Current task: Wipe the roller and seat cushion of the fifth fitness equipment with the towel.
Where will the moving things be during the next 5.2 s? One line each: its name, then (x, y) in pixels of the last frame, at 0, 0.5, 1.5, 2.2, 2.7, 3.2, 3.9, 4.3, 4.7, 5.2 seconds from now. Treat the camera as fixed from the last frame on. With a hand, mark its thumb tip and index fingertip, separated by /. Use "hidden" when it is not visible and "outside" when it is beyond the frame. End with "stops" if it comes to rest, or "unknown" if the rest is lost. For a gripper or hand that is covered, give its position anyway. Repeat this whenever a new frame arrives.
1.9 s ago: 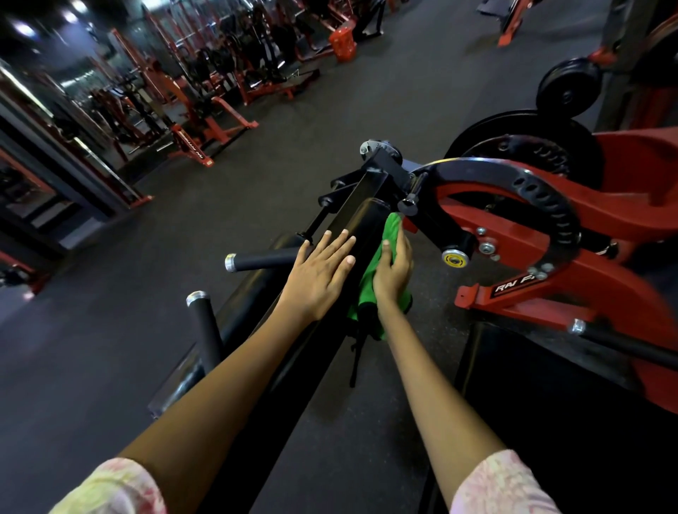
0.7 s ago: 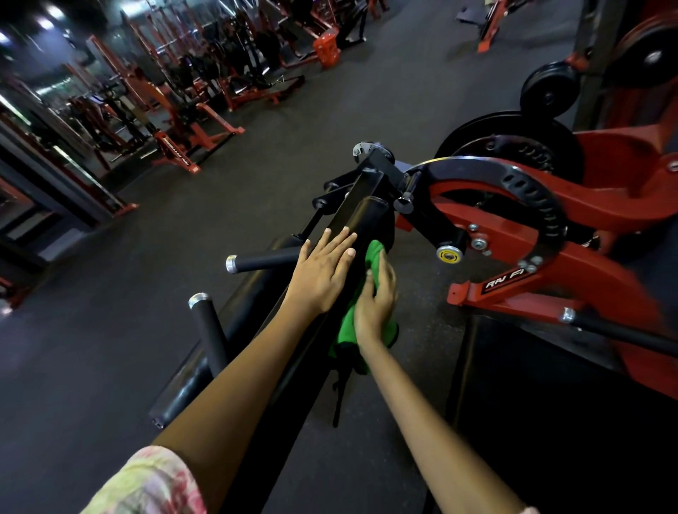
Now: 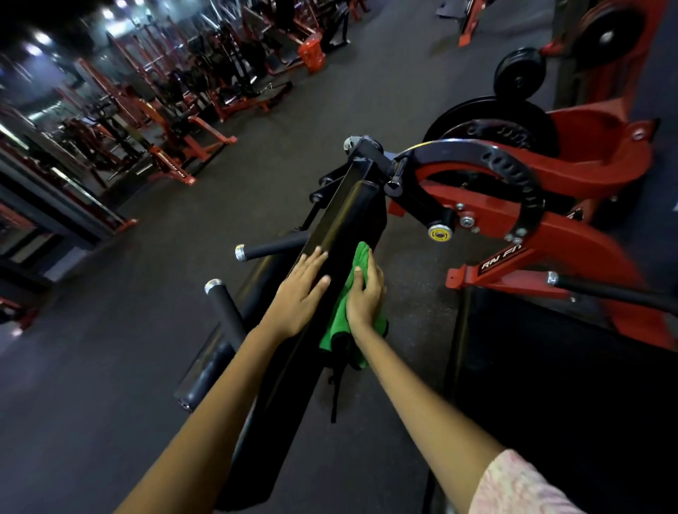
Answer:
green microfiber towel: (346, 307) (335, 330) (290, 445) (281, 459) (288, 446) (332, 488) outside outside outside outside
left hand: (328, 276)/(323, 251) (297, 329)/(304, 299) (255, 406)/(266, 367) (226, 410)/(256, 386) (199, 411)/(238, 385) (260, 428)/(265, 424) (360, 479)/(364, 472) (380, 483)/(394, 481) outside outside
right hand: (359, 271)/(368, 253) (348, 298)/(360, 281) (301, 392)/(316, 363) (293, 409)/(308, 379) (268, 398)/(267, 364) (281, 447)/(278, 389) outside outside outside/(563, 494) outside/(502, 456)

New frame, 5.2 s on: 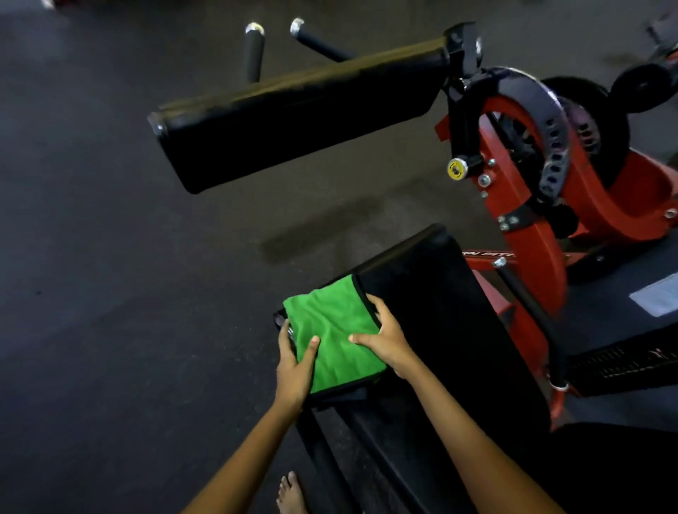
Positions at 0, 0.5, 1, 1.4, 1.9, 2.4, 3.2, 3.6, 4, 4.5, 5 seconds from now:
green microfiber towel: (333, 335) (343, 329) (348, 325) (354, 342) (356, 355) (372, 386) (421, 438) (438, 466) (436, 492) outside (453, 491)
left hand: (317, 341)/(293, 323) (324, 353)/(319, 354) (266, 315)/(281, 309) (254, 318)/(269, 313) (279, 319)/(282, 314) (315, 330)/(284, 313) (333, 333)/(303, 311) (336, 335)/(302, 312) (346, 353)/(313, 336) stops
right hand: (351, 343)/(361, 300) (317, 323)/(322, 298) (315, 319)/(314, 295) (326, 343)/(317, 314) (324, 345)/(325, 317) (344, 370)/(348, 339) (390, 414)/(397, 385) (409, 442)/(413, 411) (411, 490)/(395, 461) (444, 500)/(430, 470) (429, 474)/(448, 449)

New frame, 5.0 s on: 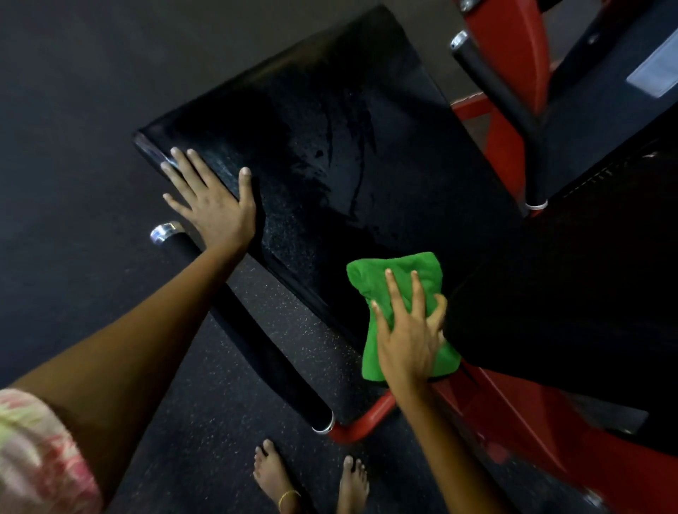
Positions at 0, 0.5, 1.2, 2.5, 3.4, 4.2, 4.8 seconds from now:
green microfiber towel: (403, 315) (380, 267) (369, 243) (343, 177) (323, 119) (304, 93) (362, 59)
left hand: (243, 168)/(187, 151) (246, 168)/(188, 153) (244, 167)/(189, 155) (257, 121)/(222, 104) (251, 128)/(218, 101) (236, 83)/(212, 83) (284, 50)/(255, 50)
right hand: (371, 303)/(393, 269) (341, 244)/(357, 212) (335, 222)/(344, 198) (314, 165)/(314, 126) (295, 130)/(276, 87) (271, 107)/(249, 72) (329, 36)/(327, 14)

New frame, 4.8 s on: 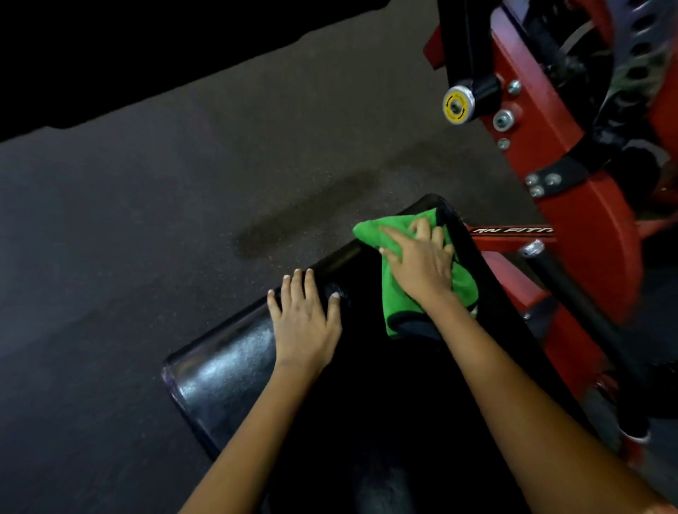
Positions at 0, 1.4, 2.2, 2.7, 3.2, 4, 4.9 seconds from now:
green microfiber towel: (420, 272) (464, 271) (442, 318) (416, 392) (429, 459) (475, 383) (488, 409)
left hand: (334, 287)/(303, 264) (421, 281)/(381, 230) (416, 273)/(388, 235) (403, 267)/(393, 246) (409, 294)/(410, 266) (445, 332)/(437, 281) (449, 331)/(438, 279)
right hand: (384, 247)/(384, 221) (426, 245)/(430, 215) (407, 289)/(421, 260) (382, 366)/(396, 331) (398, 418)/(417, 383) (453, 340)/(471, 312) (490, 363)/(516, 345)

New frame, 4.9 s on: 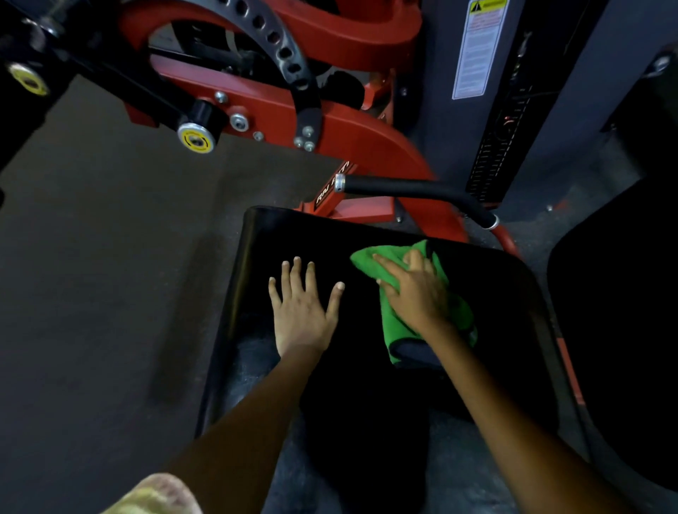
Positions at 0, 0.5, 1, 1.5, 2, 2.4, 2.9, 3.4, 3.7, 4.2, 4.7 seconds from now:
green microfiber towel: (416, 299) (473, 369) (507, 412) (491, 380) (473, 335) (443, 290) (455, 282) (502, 302) (486, 294) (520, 345) (559, 432)
left hand: (341, 283)/(306, 259) (346, 289)/(306, 261) (411, 340)/(383, 306) (418, 345)/(400, 306) (417, 343)/(395, 317) (414, 340)/(394, 316) (416, 336)/(393, 315) (415, 340)/(395, 315) (414, 344)/(394, 316) (420, 346)/(400, 309) (417, 345)/(400, 307)
right hand: (389, 273)/(389, 246) (435, 335)/(439, 305) (456, 380)/(460, 346) (450, 345)/(453, 314) (441, 311)/(442, 282) (409, 271)/(406, 243) (420, 261)/(419, 235) (511, 275)/(530, 261) (451, 277)/(460, 250) (515, 325)/(537, 307) (541, 400)/(561, 379)

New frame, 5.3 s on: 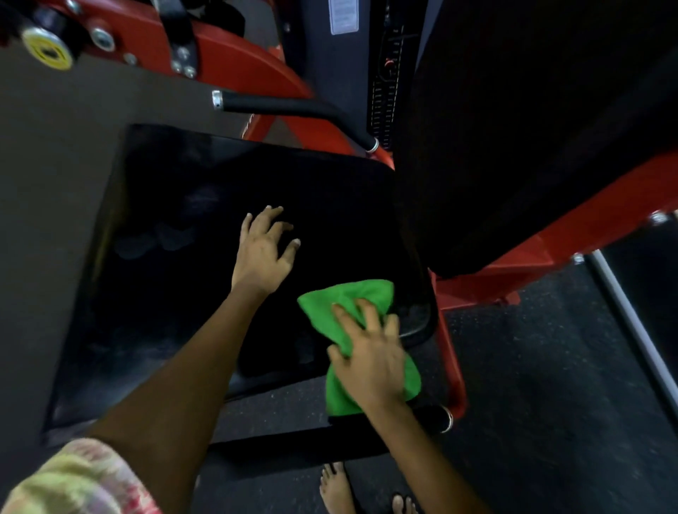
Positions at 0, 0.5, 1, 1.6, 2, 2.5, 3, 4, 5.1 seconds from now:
green microfiber towel: (362, 339) (412, 314) (379, 345) (341, 353) (309, 361) (321, 366) (279, 375) (101, 350) (95, 278)
left hand: (293, 238)/(286, 224) (293, 277)/(288, 260) (279, 294)/(285, 285) (186, 351)/(133, 328) (155, 363)/(99, 336) (69, 375)/(43, 359) (73, 379)/(47, 361) outside (70, 343)/(68, 358)
right hand: (328, 360)/(333, 313) (387, 303)/(389, 270) (360, 364)/(340, 331) (317, 373)/(295, 347) (290, 385)/(253, 380) (292, 389)/(268, 380) (256, 400)/(232, 383) (33, 382)/(44, 356) (38, 322)/(70, 297)

